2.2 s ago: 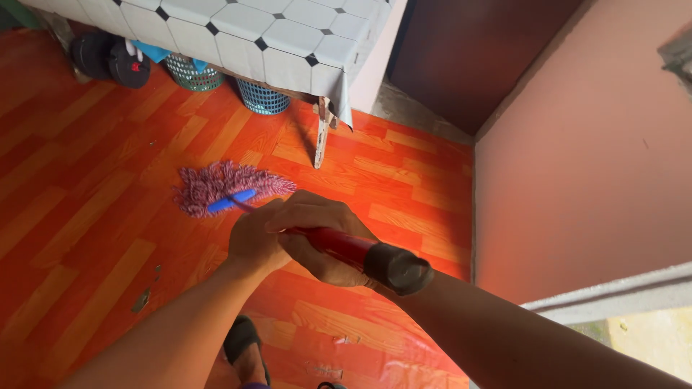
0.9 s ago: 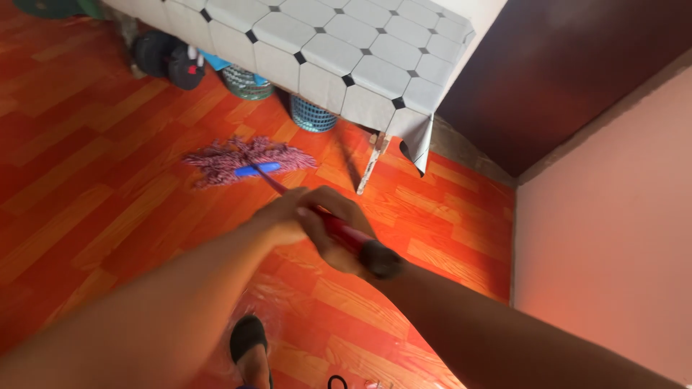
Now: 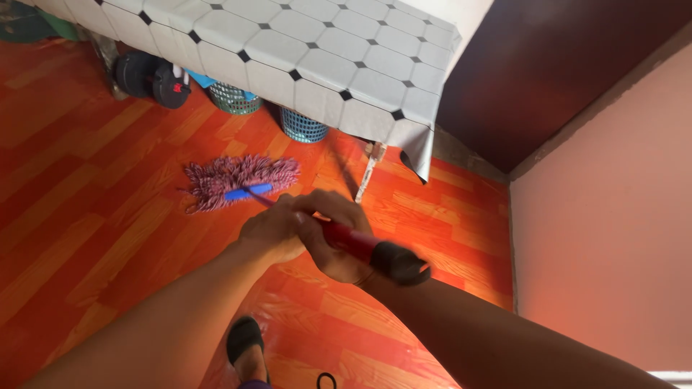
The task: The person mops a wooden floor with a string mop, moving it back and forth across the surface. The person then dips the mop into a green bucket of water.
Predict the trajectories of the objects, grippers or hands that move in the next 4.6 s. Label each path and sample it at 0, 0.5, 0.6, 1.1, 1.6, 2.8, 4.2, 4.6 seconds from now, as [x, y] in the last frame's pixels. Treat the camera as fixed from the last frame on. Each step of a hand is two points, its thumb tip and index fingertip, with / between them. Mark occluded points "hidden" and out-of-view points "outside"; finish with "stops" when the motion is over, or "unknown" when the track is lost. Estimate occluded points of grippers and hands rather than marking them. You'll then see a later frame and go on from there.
string mop with red handle: [264, 200] [241, 185] [239, 195] [228, 188] [250, 173] [226, 167] [101, 209] [43, 253]
left hand: [311, 231]/[306, 218] [286, 228]/[277, 225] [295, 234]/[288, 229] [289, 223]/[286, 209] [286, 199]/[289, 201] [259, 191]/[260, 204] [182, 247]/[179, 235] [179, 249]/[184, 234]
right hand: [299, 221]/[296, 211] [242, 245]/[256, 234] [243, 258]/[260, 246] [253, 214]/[251, 207] [254, 223]/[265, 220] [217, 214]/[228, 204] [99, 283]/[117, 263] [91, 268]/[93, 262]

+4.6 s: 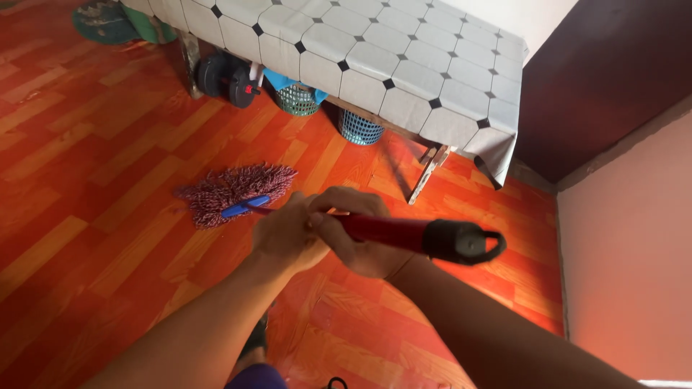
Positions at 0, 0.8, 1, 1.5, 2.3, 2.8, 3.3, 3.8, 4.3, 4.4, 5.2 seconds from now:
string mop with red handle: [263, 211] [223, 166] [219, 186] [201, 158] [132, 147] [122, 113] [51, 110] [21, 91] [9, 90] [2, 93] outside
left hand: [346, 218]/[335, 210] [271, 208]/[262, 198] [292, 206]/[278, 200] [262, 192]/[254, 185] [219, 156]/[208, 151] [181, 166]/[180, 147] [140, 151]/[135, 142] [111, 140]/[111, 136] [94, 142]/[98, 137] [90, 146]/[95, 141] [77, 131]/[85, 131]
right hand: [318, 219]/[314, 216] [234, 213]/[243, 207] [251, 206]/[255, 204] [225, 183]/[222, 179] [150, 135]/[146, 129] [103, 149]/[103, 147] [37, 126]/[27, 125] outside outside outside outside

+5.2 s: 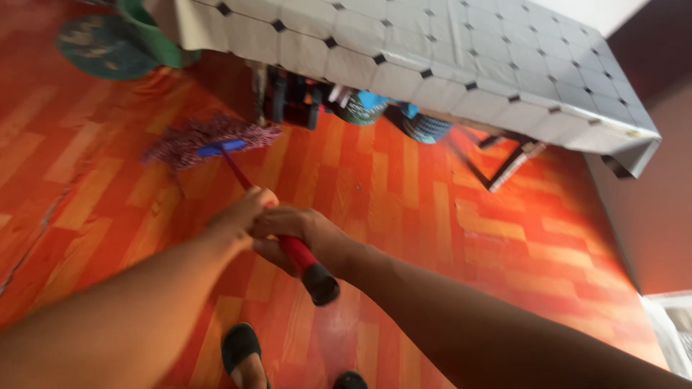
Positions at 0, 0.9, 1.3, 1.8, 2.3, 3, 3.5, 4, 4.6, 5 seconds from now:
string mop with red handle: [242, 179] [185, 222] [177, 170] [207, 212] [161, 177] [217, 188] [302, 174] [342, 191] [412, 214] [423, 201]
left hand: [277, 212]/[277, 208] [280, 237]/[277, 225] [241, 208]/[237, 198] [279, 235]/[280, 224] [209, 201]/[216, 213] [283, 241]/[303, 246] [335, 206]/[338, 212] [360, 244]/[365, 228] [404, 267]/[407, 253] [428, 236]/[419, 242]
right hand: [258, 251]/[252, 240] [225, 253]/[220, 242] [173, 221]/[171, 219] [214, 249]/[217, 244] [121, 255]/[112, 246] [218, 207]/[219, 207] [274, 202]/[276, 193] [340, 230]/[340, 222] [424, 254]/[427, 244] [429, 242]/[426, 241]

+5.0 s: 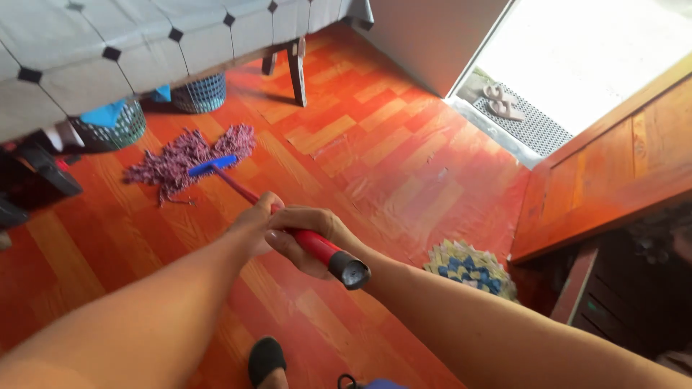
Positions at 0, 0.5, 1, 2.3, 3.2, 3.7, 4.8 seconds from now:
string mop with red handle: [244, 192] [328, 194] [287, 166] [406, 109] [438, 67] [414, 50] [420, 22]
left hand: [283, 205]/[282, 215] [365, 217]/[349, 200] [316, 194]/[307, 187] [414, 155]/[403, 139] [444, 99]/[431, 100] [430, 77]/[416, 81] [426, 67]/[419, 62]
right hand: [274, 240]/[272, 239] [395, 199]/[391, 201] [331, 199]/[325, 193] [444, 124]/[442, 123] [483, 52]/[483, 59] [461, 37]/[460, 42] [455, 32]/[454, 31]

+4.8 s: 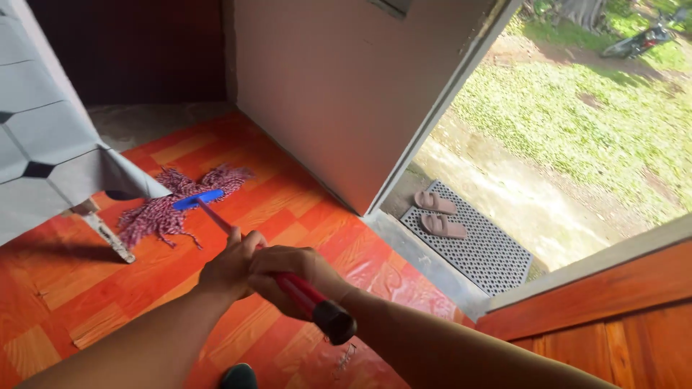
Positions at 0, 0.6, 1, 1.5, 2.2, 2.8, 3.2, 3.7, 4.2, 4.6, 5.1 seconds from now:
string mop with red handle: [221, 221] [285, 240] [249, 200] [257, 178] [243, 155] [312, 191] [306, 210] [336, 249] [357, 313] [296, 327] [240, 316]
left hand: [269, 267]/[261, 253] [343, 246]/[327, 254] [296, 228]/[284, 227] [294, 220]/[281, 216] [287, 172]/[275, 178] [340, 207]/[332, 203] [343, 199]/[335, 203] [351, 261]/[344, 257] [374, 277]/[360, 279] [330, 250]/[314, 253] [258, 293]/[258, 301]
right hand: [255, 286]/[256, 280] [359, 241]/[353, 247] [298, 214]/[293, 214] [302, 209]/[299, 208] [293, 148]/[288, 153] [370, 190]/[377, 193] [367, 186]/[364, 188] [412, 261]/[413, 258] [435, 295]/[430, 298] [389, 259]/[384, 260] [336, 326]/[329, 327]

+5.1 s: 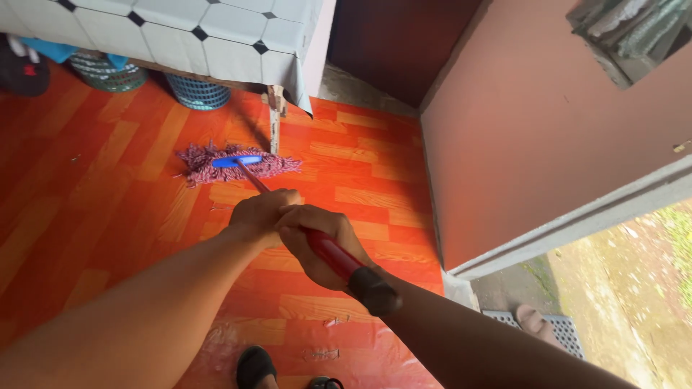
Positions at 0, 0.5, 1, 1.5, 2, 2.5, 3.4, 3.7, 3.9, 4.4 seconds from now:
string mop with red handle: [257, 183] [196, 219] [114, 149] [58, 190] [56, 158] [5, 161] outside outside outside outside
left hand: [290, 199]/[285, 204] [254, 250]/[244, 244] [179, 183]/[187, 182] [176, 205]/[171, 192] [142, 194]/[147, 190] [100, 203]/[105, 195] [49, 187]/[47, 194] [49, 214]/[48, 209] [52, 207]/[58, 209] [62, 202]/[58, 200]
right hand: [286, 234]/[282, 231] [235, 281]/[221, 274] [131, 178]/[130, 173] [77, 198]/[94, 193] [39, 202]/[43, 196] outside outside outside outside outside

